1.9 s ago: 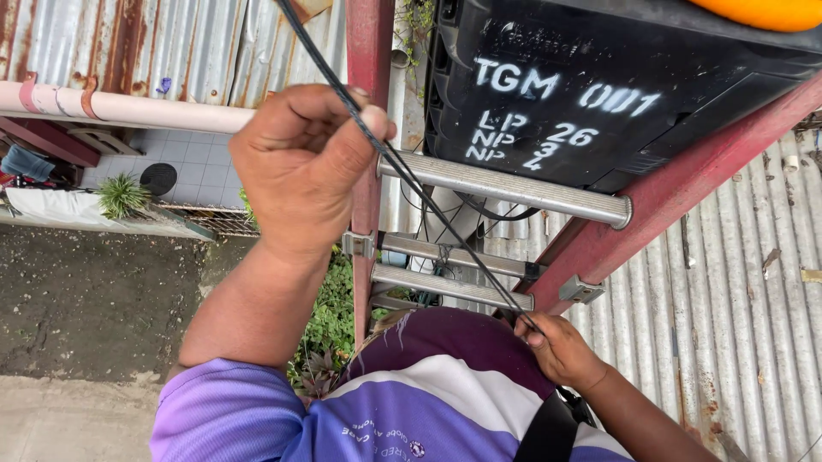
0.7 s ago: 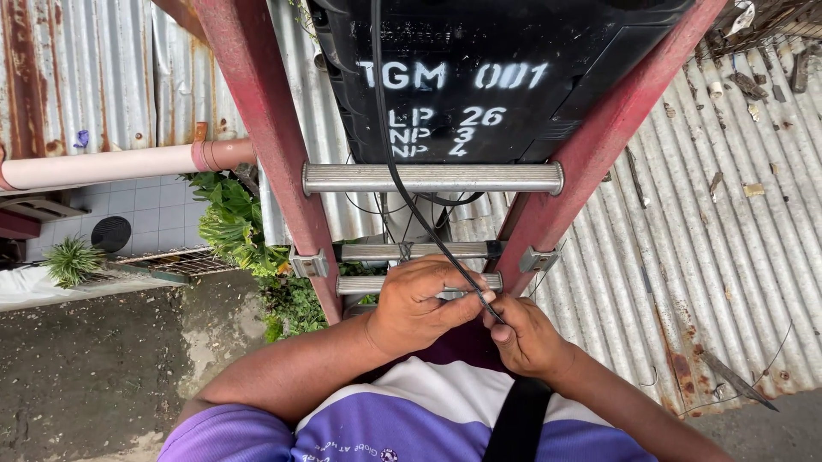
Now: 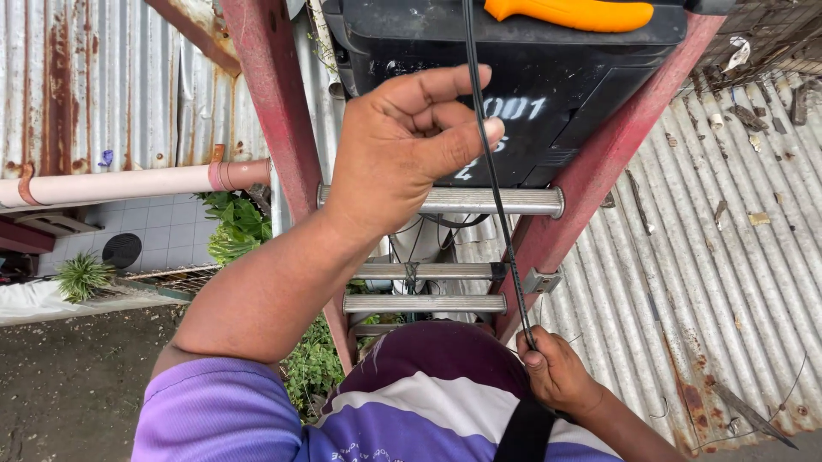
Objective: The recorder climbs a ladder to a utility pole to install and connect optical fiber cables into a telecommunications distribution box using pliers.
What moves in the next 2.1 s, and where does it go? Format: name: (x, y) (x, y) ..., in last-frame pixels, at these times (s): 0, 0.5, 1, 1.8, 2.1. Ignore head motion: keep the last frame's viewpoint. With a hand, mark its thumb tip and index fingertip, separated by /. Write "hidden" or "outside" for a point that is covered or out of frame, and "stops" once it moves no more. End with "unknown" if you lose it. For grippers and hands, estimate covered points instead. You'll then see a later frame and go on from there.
thin black fiber cable: (498, 205) (534, 172) (549, 177) (606, 113) (639, 98)
left hand: (486, 133)/(481, 80) outside unknown
right hand: (524, 354)/(526, 355) (544, 366)/(543, 372) (553, 369)/(548, 378) (588, 182)/(603, 148) (669, 132)/(616, 151)

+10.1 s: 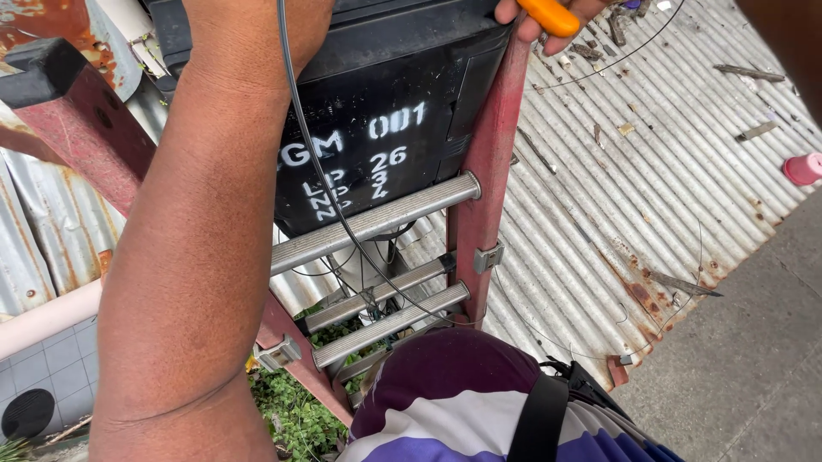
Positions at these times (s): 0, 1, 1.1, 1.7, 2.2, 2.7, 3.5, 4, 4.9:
thin black fiber cable: (312, 148) hidden hidden (263, 231) (276, 258) (154, 295) (252, 316) (532, 311) (522, 237)
orange-handled cutting pliers: hidden hidden hidden (501, 238) (453, 192) outside (319, 1) stops

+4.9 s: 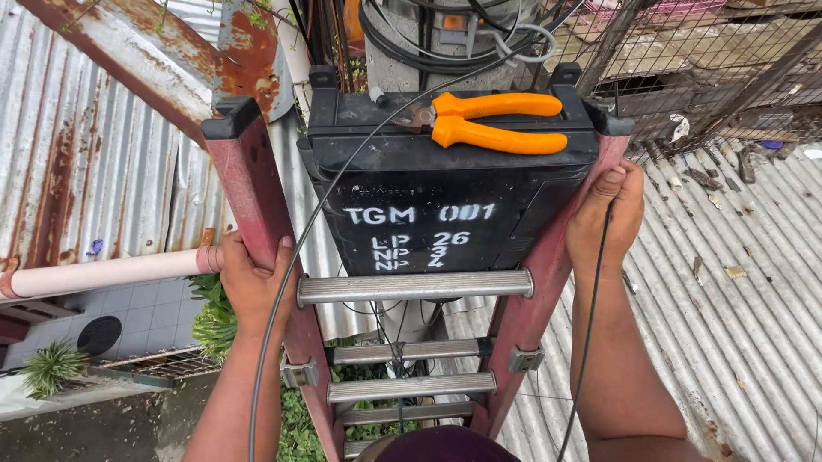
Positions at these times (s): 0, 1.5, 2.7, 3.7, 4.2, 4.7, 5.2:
thin black fiber cable: (584, 353) (578, 405) outside (458, 328) (484, 85) (502, 226) (496, 152)
left hand: (289, 241)/(257, 232) (298, 255)/(278, 237) (287, 216)/(267, 216) (264, 214)/(235, 212) (150, 110)/(161, 108) (240, 37)/(235, 7) outside
right hand: (611, 168)/(606, 167) (615, 170)/(597, 173) (588, 116)/(581, 135) outside outside outside outside

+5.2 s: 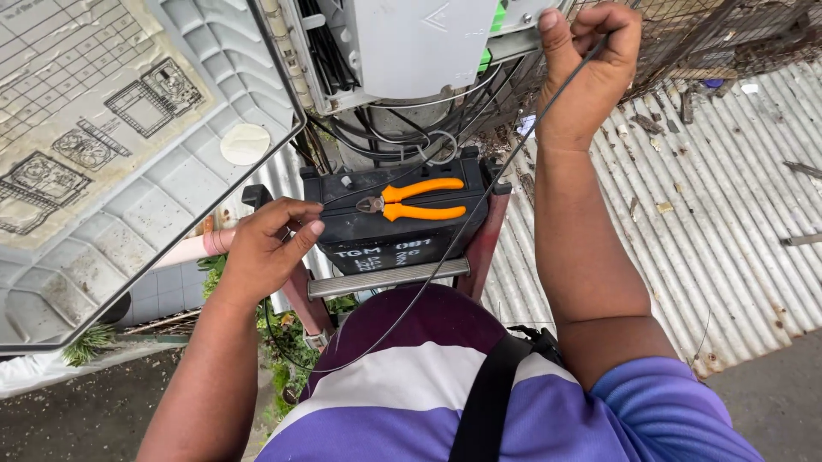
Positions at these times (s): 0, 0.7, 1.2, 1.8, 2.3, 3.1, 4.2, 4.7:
thin black fiber cable: (408, 308) (440, 291) (458, 293) (500, 297) (471, 286) hidden (350, 328) (277, 382)
gray hinged fiber tray with green connectors: (430, 41) (409, 48) (401, 37) (400, 32) (397, 29) (410, 38) (447, 74) (447, 74)
left hand: (322, 228)/(319, 210) (402, 124)/(406, 73) (405, 114)/(395, 54) (416, 108)/(394, 54) (413, 114)/(397, 57) (403, 115)/(396, 69) (426, 205)/(420, 161) (302, 248)/(316, 235)
right hand: (547, 15)/(580, 22) (548, 8)/(565, 24) (562, 8)/(572, 9) outside outside unknown

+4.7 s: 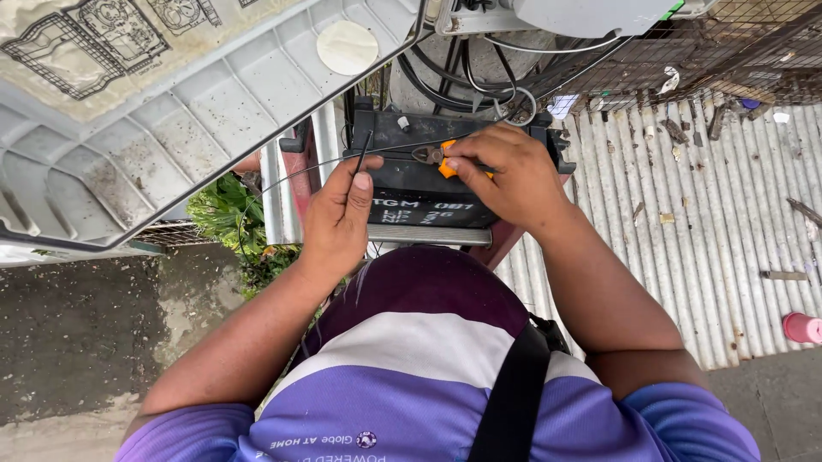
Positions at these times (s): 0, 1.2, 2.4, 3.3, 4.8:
thin black fiber cable: (315, 314) (250, 245) (300, 169) (254, 257) (251, 261)
small gray cable gland cap: (403, 123) (459, 162) (442, 221) hidden (428, 188)
small black rubber grommet: hidden hidden hidden (399, 198) (451, 199)
left hand: (369, 176)/(380, 164) (415, 184)/(414, 158) (440, 219)/(419, 228) (402, 207)/(402, 195) (406, 216)/(404, 198)
right hand: (453, 162)/(457, 152) (473, 168)/(467, 148) (439, 225)/(439, 211) (434, 205)/(428, 192) (454, 214)/(455, 193)

